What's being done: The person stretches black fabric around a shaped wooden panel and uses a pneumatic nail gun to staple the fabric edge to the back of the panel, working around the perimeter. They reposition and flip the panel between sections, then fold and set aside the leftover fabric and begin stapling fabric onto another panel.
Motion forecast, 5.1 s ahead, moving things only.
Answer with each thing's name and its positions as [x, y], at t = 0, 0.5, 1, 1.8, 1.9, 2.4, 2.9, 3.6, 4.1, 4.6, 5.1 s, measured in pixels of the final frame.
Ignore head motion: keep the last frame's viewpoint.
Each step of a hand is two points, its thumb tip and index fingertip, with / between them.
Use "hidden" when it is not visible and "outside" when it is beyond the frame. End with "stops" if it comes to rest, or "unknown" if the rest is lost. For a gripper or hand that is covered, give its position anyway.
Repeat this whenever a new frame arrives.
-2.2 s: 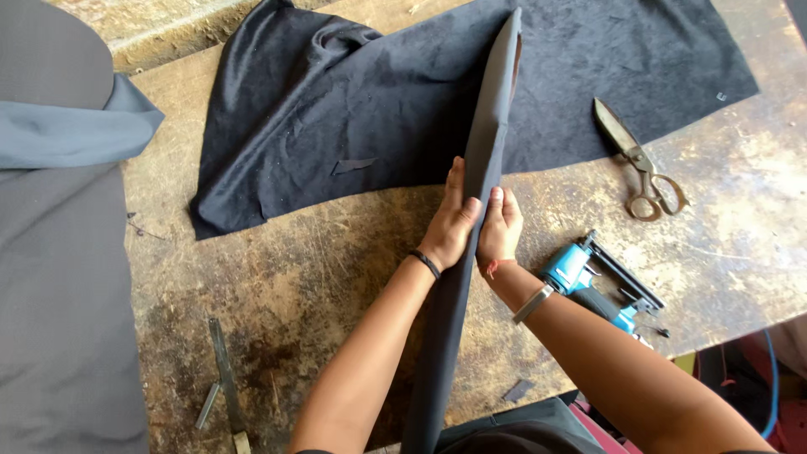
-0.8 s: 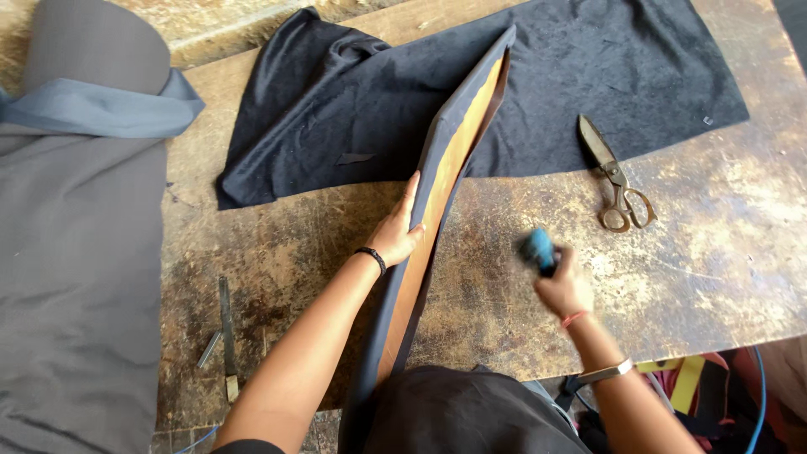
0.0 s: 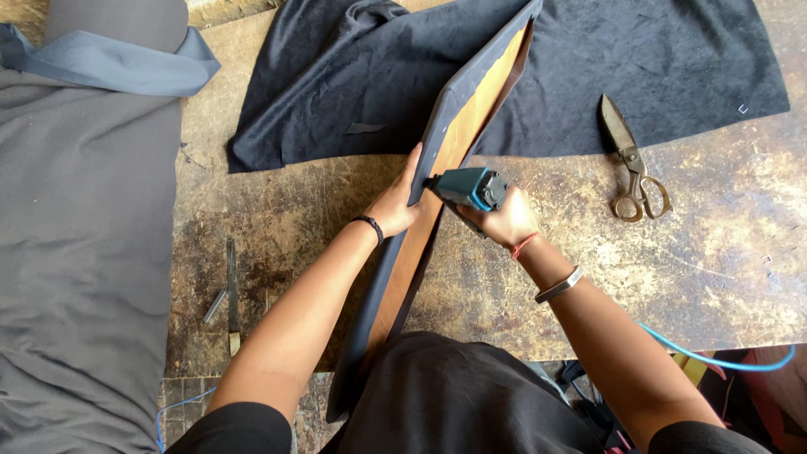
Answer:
fabric-wrapped wooden panel: [429, 195] [428, 205] [451, 172] [453, 184] [455, 173] [441, 182] [440, 178] [439, 182] [440, 193] [453, 222] [446, 206]
blue pneumatic staple gun: [469, 192] [486, 214] [520, 235] [520, 235] [520, 235] [520, 228] [490, 189] [457, 237] [509, 254] [514, 266] [514, 266]
left hand: [420, 205]/[417, 141] [417, 205]/[408, 140] [458, 176]/[442, 137] [470, 215]/[472, 165] [457, 202]/[456, 155] [421, 223]/[413, 167] [424, 219]/[416, 161] [418, 242]/[414, 167] [436, 257]/[415, 201] [402, 298]/[410, 264] [428, 283]/[422, 235]
right hand: [464, 212]/[480, 206] [481, 232]/[497, 209] [438, 219]/[435, 221] [463, 213]/[453, 210] [461, 209]/[452, 209] [483, 241]/[526, 207] [478, 205]/[490, 179] [450, 252]/[462, 235] [481, 267]/[499, 235] [458, 269]/[444, 262] [440, 270]/[430, 277]

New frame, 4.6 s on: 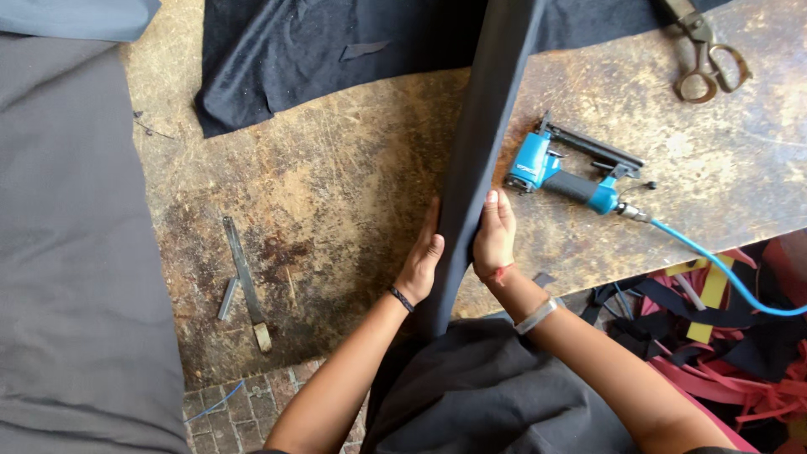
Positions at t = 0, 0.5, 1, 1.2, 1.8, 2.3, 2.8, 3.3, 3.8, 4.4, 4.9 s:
fabric-wrapped wooden panel: [480, 139] [472, 119] [460, 111] [456, 106] [452, 104] [448, 120] [441, 120] [442, 131] [439, 139] [459, 68] [449, 79]
blue pneumatic staple gun: [567, 170] [567, 170] [570, 161] [553, 157] [479, 161] [472, 227] [465, 224] [458, 260] [460, 286] [582, 177] [579, 202]
left hand: [438, 235]/[435, 200] [470, 210]/[452, 156] [442, 208]/[425, 150] [442, 198]/[425, 136] [432, 199]/[412, 135] [399, 205]/[430, 218] [420, 242]/[394, 193] [432, 259]/[393, 209] [393, 254]/[396, 218] [413, 280]/[394, 232] [380, 278]/[383, 232]
right hand: [493, 192]/[475, 189] [471, 199]/[461, 210] [501, 184]/[517, 160] [532, 183]/[561, 120] [483, 181]/[497, 170] [470, 239]/[494, 230] [461, 237]/[484, 228] [461, 271]/[471, 250] [478, 294]/[466, 267] [562, 210]/[580, 160] [506, 42]/[468, 7]

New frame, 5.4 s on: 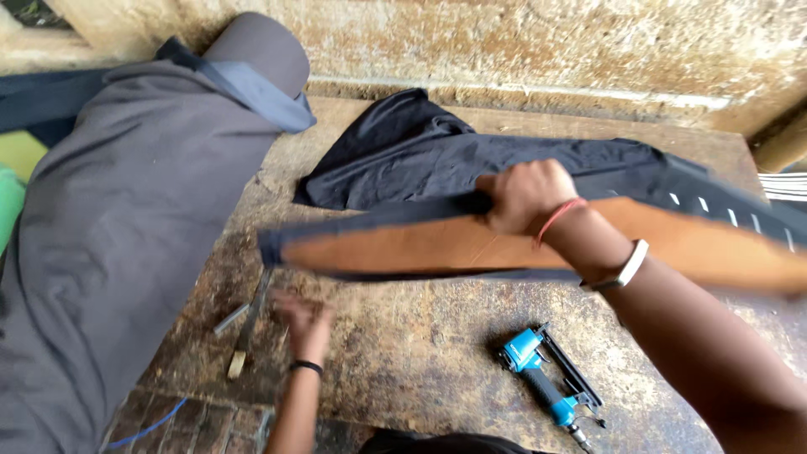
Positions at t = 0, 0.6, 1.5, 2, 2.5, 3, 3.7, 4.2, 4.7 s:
fabric-wrapped wooden panel: [530, 240] [472, 232] [442, 304] [460, 293] [443, 289] [448, 296] [435, 310] [441, 301] [443, 297]
blue pneumatic staple gun: [546, 376] [546, 376] [546, 376] [546, 376] [546, 376] [546, 376] [555, 381] [532, 226] [517, 246]
left hand: [330, 289]/[278, 278] [456, 275]/[457, 255] [427, 343]/[426, 293] [453, 330]/[437, 289] [478, 228]/[485, 216] [492, 247]/[491, 217] [478, 256]/[489, 218] [477, 259]/[487, 219] [476, 266]/[491, 216]
right hand: [480, 220]/[491, 197] [480, 184]/[486, 183] [426, 369]/[425, 368] [519, 212]/[501, 225] [501, 236]/[486, 238] [503, 238]/[488, 242] [534, 422]/[564, 392] [520, 251]/[536, 252] [507, 277]/[521, 276]

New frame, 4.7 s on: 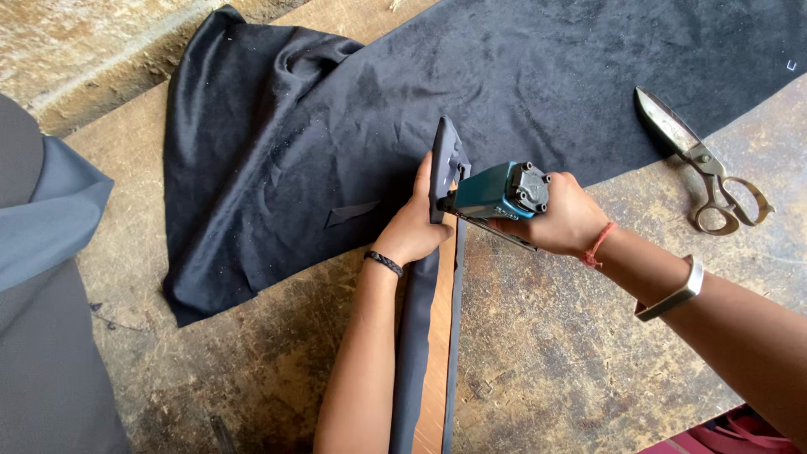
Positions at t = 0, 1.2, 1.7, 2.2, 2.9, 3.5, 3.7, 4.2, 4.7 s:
fabric-wrapped wooden panel: [431, 303] [439, 289] [437, 298] [414, 263] [419, 271] [421, 287] [421, 303] [418, 307] [425, 335]
blue pneumatic staple gun: [498, 197] [496, 187] [493, 234] [490, 291] [459, 198] [473, 263] [482, 342] [463, 267] [482, 343]
left hand: [449, 229]/[430, 146] [442, 241]/[415, 182] [441, 262]/[416, 178] [378, 238]/[385, 186] [415, 266]/[381, 203] [430, 307]/[386, 231] [396, 331]/[389, 277] [421, 330]/[387, 265] [421, 392]/[390, 309]
right hand: [499, 227]/[514, 206] [497, 216]/[501, 185] [493, 260]/[494, 235] [490, 315]/[491, 298] [461, 227]/[468, 202] [480, 294]/[485, 268] [494, 360]/[485, 323] [468, 290]/[488, 270] [504, 362]/[515, 346]

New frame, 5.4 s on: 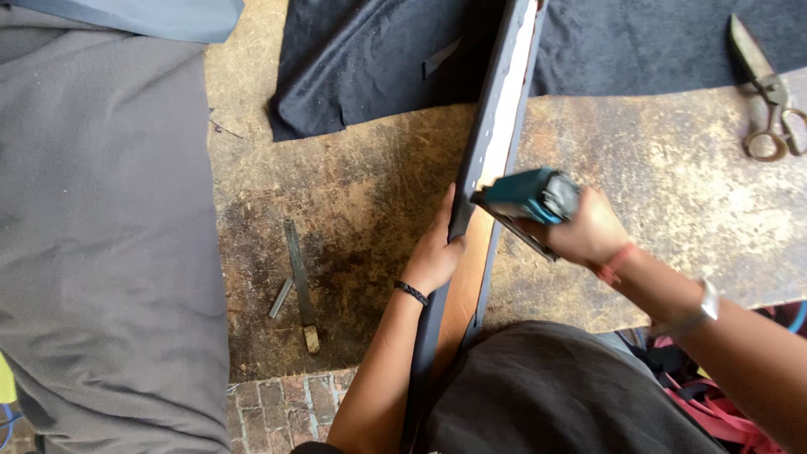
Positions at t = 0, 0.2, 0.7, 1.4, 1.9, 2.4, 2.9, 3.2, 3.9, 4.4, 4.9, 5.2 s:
fabric-wrapped wooden panel: [479, 208] [484, 201] [483, 215] [493, 204] [498, 195] [506, 191] [499, 201] [529, 116] [525, 173] [513, 166] [535, 165] [542, 161]
blue pneumatic staple gun: [530, 202] [521, 212] [501, 263] [552, 268] [551, 255] [549, 231] [574, 222] [630, 229] [630, 229] [630, 229] [604, 210] [611, 222]
left hand: [462, 237]/[451, 180] [465, 243]/[453, 181] [451, 293]/[441, 216] [470, 216]/[475, 178] [486, 239]/[476, 181] [477, 254]/[473, 176] [467, 255]/[468, 178] [533, 176]/[522, 100] [526, 239]/[508, 185] [516, 222]/[497, 157] [502, 247]/[493, 183] [503, 249]/[495, 183]
right hand: [512, 224]/[538, 218] [504, 229]/[543, 225] [492, 280]/[515, 274] [542, 286]/[545, 271] [542, 272]/[554, 251] [531, 251]/[542, 229] [563, 239]/[584, 221] [536, 223]/[533, 228] [550, 183]/[529, 182] [524, 177]/[503, 186] [572, 230]/[590, 184] [581, 240]/[587, 208]

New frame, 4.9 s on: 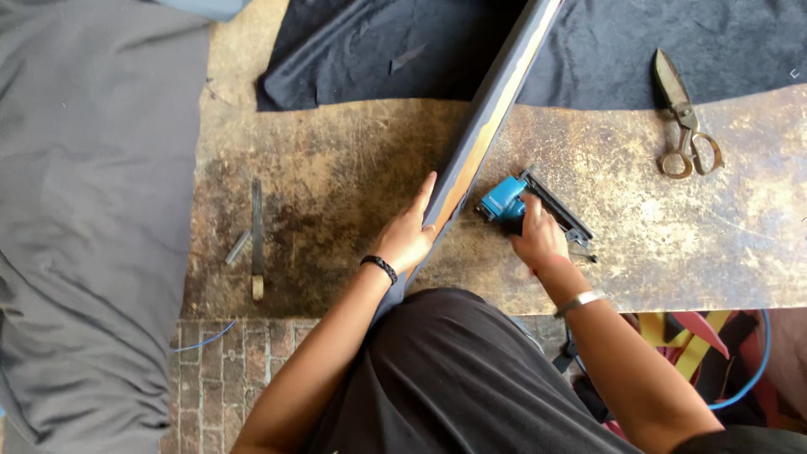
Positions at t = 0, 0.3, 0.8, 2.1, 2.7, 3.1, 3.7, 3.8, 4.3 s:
fabric-wrapped wooden panel: [467, 158] [472, 155] [472, 159] [466, 163] [451, 183] [439, 186] [425, 207] [428, 208] [463, 174]
blue pneumatic staple gun: [527, 208] [516, 210] [489, 236] [429, 280] [428, 292] [411, 307] [416, 320] [416, 320] [493, 285]
left hand: [432, 227]/[430, 169] [433, 229]/[431, 169] [425, 234]/[429, 170] [413, 280]/[399, 223] [393, 303]/[390, 245] [386, 308]/[388, 242] [352, 265]/[387, 253] [350, 265]/[387, 256] [386, 301]/[386, 319]
right hand: [511, 232]/[531, 192] [505, 233]/[519, 208] [476, 256]/[486, 245] [444, 299]/[463, 288] [441, 314]/[466, 305] [439, 330]/[453, 312] [457, 344]/[469, 334] [456, 344]/[465, 330] [497, 310]/[513, 290]

